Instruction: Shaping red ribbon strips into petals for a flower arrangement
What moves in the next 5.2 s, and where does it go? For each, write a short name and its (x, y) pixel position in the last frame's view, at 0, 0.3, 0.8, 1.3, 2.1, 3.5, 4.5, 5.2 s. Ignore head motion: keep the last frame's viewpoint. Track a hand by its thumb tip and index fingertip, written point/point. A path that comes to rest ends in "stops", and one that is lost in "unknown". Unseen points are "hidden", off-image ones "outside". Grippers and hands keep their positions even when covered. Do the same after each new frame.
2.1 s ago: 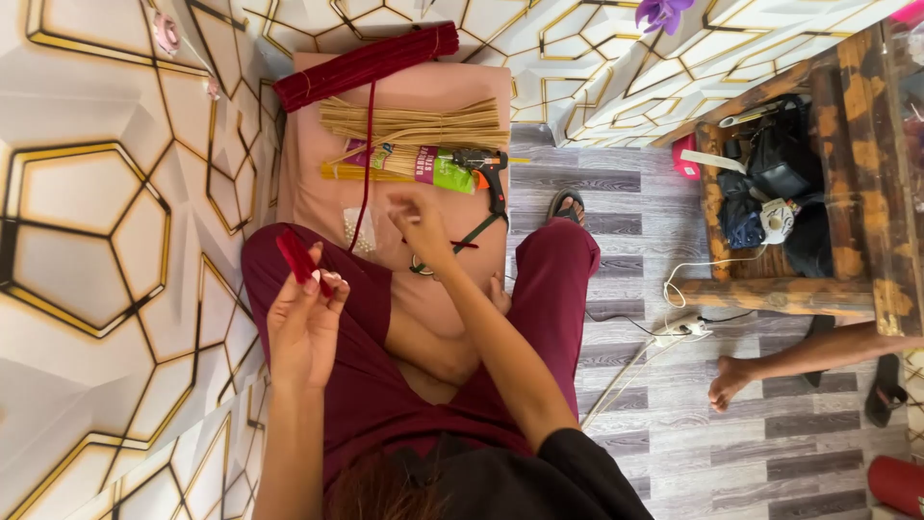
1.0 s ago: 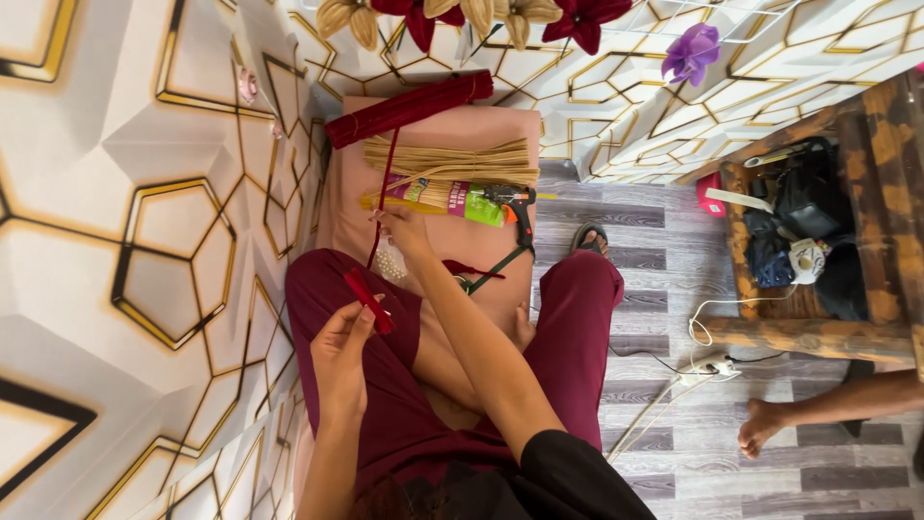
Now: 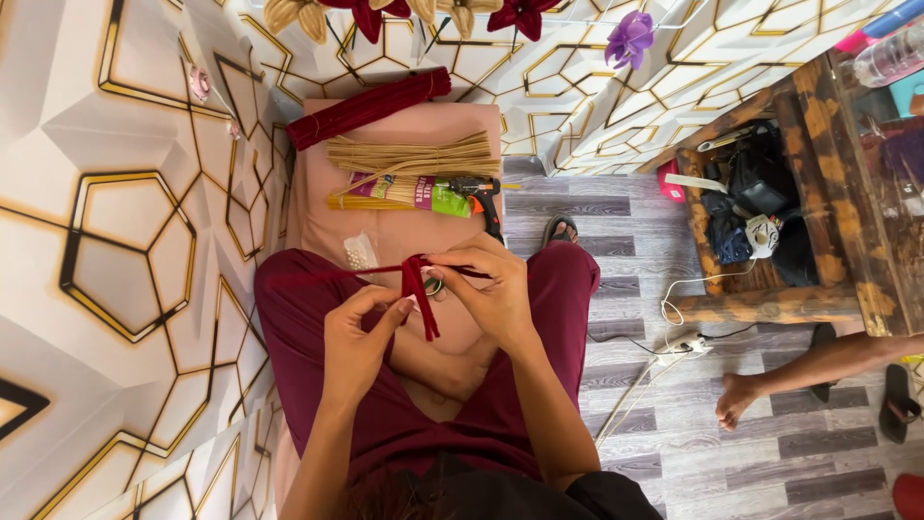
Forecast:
folded red pipe-cleaner petal piece: (419, 293) (420, 275) (389, 276) (440, 315) (439, 280) (456, 302) (463, 317) (462, 320)
long red pipe cleaner: (381, 270) (391, 261) (387, 270) (462, 302) (467, 325) (463, 297) (469, 315) (466, 321)
left hand: (415, 299)/(416, 301) (379, 286)/(378, 237) (324, 248)/(347, 236) (401, 270)/(404, 244) (433, 296)/(434, 292) (449, 305)/(465, 318) (455, 321)/(458, 357) (456, 326)/(458, 365)
right hand: (429, 271)/(432, 260) (439, 278)/(439, 269) (518, 298)/(507, 291) (598, 255)/(565, 258) (440, 284)/(440, 264) (458, 304)/(447, 286) (469, 315)/(470, 300) (467, 320)/(466, 314)

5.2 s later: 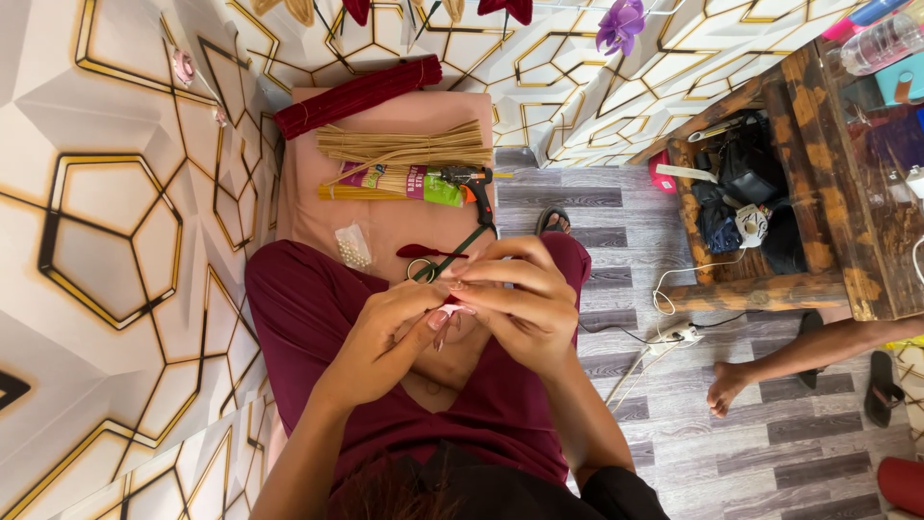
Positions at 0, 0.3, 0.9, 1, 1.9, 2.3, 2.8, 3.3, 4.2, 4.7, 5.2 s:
folded red pipe-cleaner petal piece: (449, 300) (427, 297) (408, 300) (407, 299) (426, 299) (428, 297) hidden hidden hidden hidden (424, 326)
long red pipe cleaner: (453, 300) (447, 288) (460, 269) (463, 266) (495, 256) (496, 249) (493, 244) (484, 234) (501, 228) (476, 273) (474, 324)
left hand: (443, 306)/(445, 346) (444, 293)/(469, 288) (437, 307)/(452, 284) (435, 307)/(451, 286) (425, 295)/(445, 304) (435, 300)/(434, 287) (432, 297)/(432, 293) (432, 266)/(442, 303) (428, 263)/(444, 289) (433, 282)/(444, 307) (435, 315)/(435, 345)
right hand: (455, 300)/(453, 294) (466, 278)/(469, 280) (513, 233)/(517, 234) (521, 225)/(525, 226) (564, 205)/(567, 212) (566, 195)/(570, 199) (549, 192)/(555, 197) (454, 269)/(445, 253) (495, 235)/(471, 253) (461, 272)/(447, 273) (473, 306)/(450, 312)

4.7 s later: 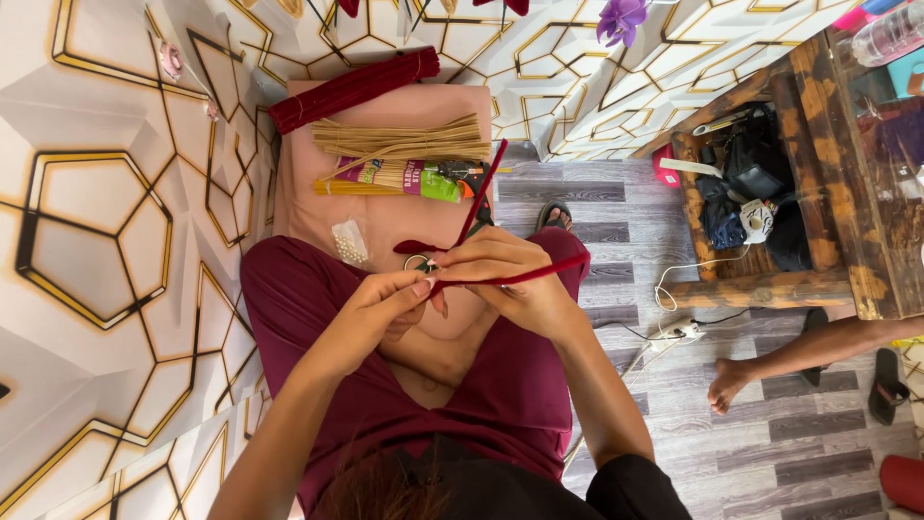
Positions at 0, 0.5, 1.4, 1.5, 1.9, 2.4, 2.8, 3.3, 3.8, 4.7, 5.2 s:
folded red pipe-cleaner petal piece: hidden (416, 330) (396, 293) (389, 294) (408, 303) (399, 294) (392, 287) (397, 300) (404, 300) (420, 299) (418, 314)
long red pipe cleaner: (469, 276) (465, 328) (442, 268) (436, 273) (447, 295) (486, 244) (431, 269) (442, 293) (456, 221) (458, 288) (447, 293)
left hand: (426, 284)/(437, 309) (427, 319)/(427, 349) (422, 284)/(429, 281) (418, 286)/(428, 278) (419, 307)/(435, 322) (415, 279)/(416, 276) (412, 277)/(428, 279) (419, 300)/(434, 317) (417, 268)/(422, 264) (440, 297)/(455, 318) (449, 307)/(451, 345)
right hand: (453, 276)/(439, 276) (463, 312)/(440, 318) (455, 261)/(456, 262) (467, 253)/(465, 250) (457, 294)/(437, 288) (435, 264)/(437, 255) (464, 254)/(459, 242) (453, 292)/(440, 283) (444, 253)/(452, 259) (457, 296)/(457, 280) (457, 316)/(458, 304)

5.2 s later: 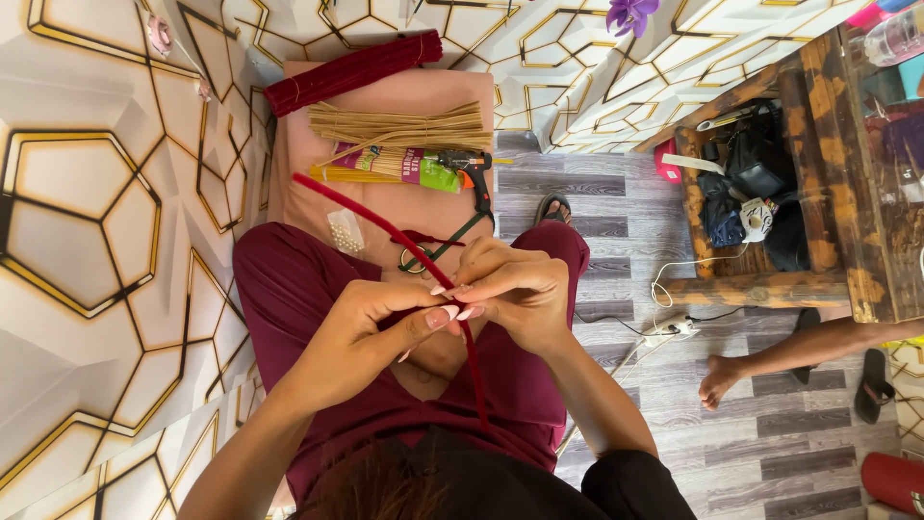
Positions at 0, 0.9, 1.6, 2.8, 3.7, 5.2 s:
folded red pipe-cleaner petal piece: (419, 311) (414, 290) (417, 291) (411, 253) (403, 252) (393, 238)
long red pipe cleaner: (449, 289) (453, 277) (441, 279) (414, 246) (391, 274) hidden
left hand: (452, 304)/(452, 343) (418, 284)/(438, 283) (427, 285)/(441, 288) (431, 250)/(424, 248) (417, 239)/(416, 251) (401, 225)/(402, 214)
right hand: (459, 312)/(460, 300) (467, 282)/(468, 275) (463, 289)/(462, 280) (419, 266)/(417, 261) (427, 249)/(416, 270) (403, 248)/(407, 287)

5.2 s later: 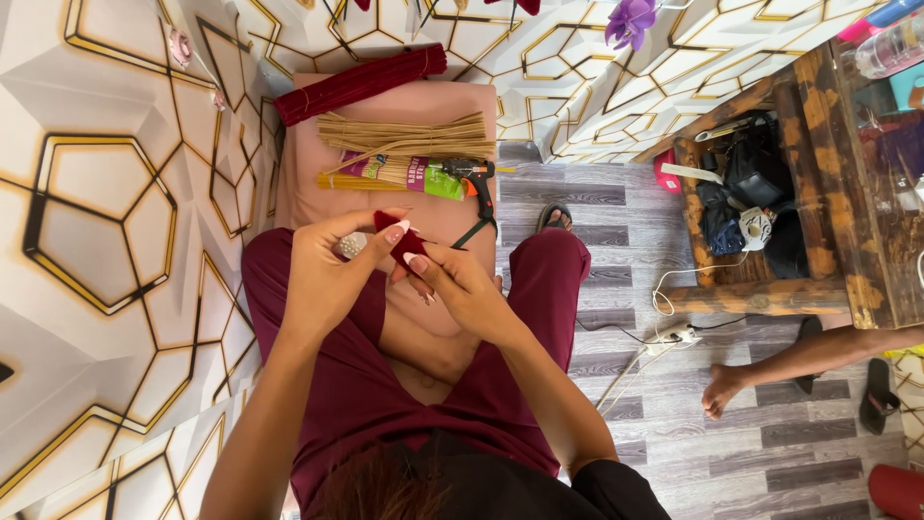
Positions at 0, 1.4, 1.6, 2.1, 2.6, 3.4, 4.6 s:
folded red pipe-cleaner petal piece: (400, 241) (400, 237) (407, 230) (404, 239) (391, 224) (387, 224) (406, 220)
left hand: (408, 229)/(408, 218) (411, 226)/(409, 212) (433, 243)/(441, 243) (435, 248)/(433, 256) (416, 228)/(418, 237) (416, 227)/(421, 234) (341, 188)/(377, 185)
right hand: (409, 251)/(413, 289) (417, 261)/(418, 292) (419, 256)/(426, 291) (414, 263)/(412, 284) (403, 251)/(428, 236) (408, 243)/(426, 243) (434, 238)/(451, 243)

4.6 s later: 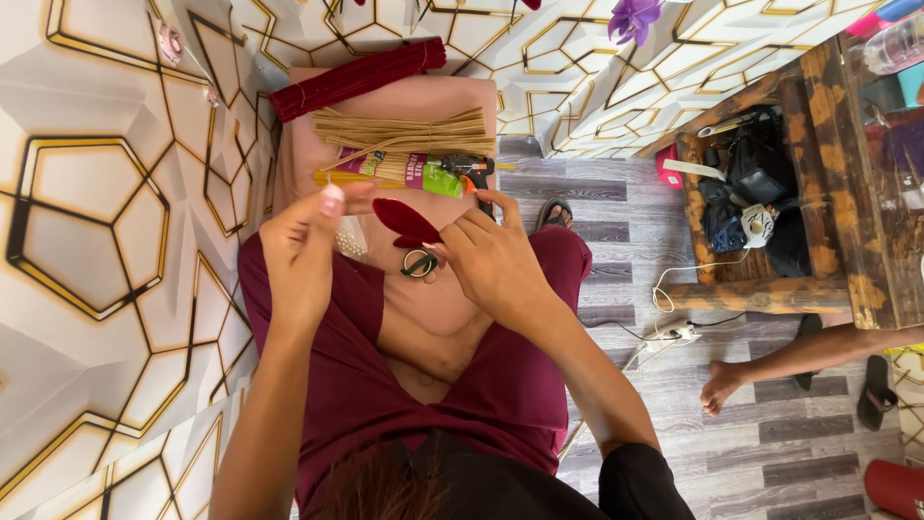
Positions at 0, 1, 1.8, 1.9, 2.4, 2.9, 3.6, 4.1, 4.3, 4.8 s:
folded red pipe-cleaner petal piece: (406, 221) (402, 227) (408, 263) (408, 261) (394, 263) (400, 264) (414, 262) (416, 267) (418, 265) (407, 241)
left hand: (339, 190)/(375, 186) (392, 216)/(395, 203) (435, 271)/(444, 265) (430, 277)/(437, 272) (418, 270)/(431, 274) (392, 250)/(410, 251) (380, 273)/(400, 272) (385, 271)/(400, 258) (382, 267)/(398, 265) (397, 234)/(402, 221)
right hand: (434, 240)/(452, 244) (429, 242)/(446, 245) (434, 267)/(457, 266) (436, 266)/(458, 265) (432, 269)/(445, 267) (445, 258)/(453, 259) (436, 259)/(435, 263) (436, 276)/(436, 266) (440, 264)/(443, 265) (415, 258)/(416, 254)

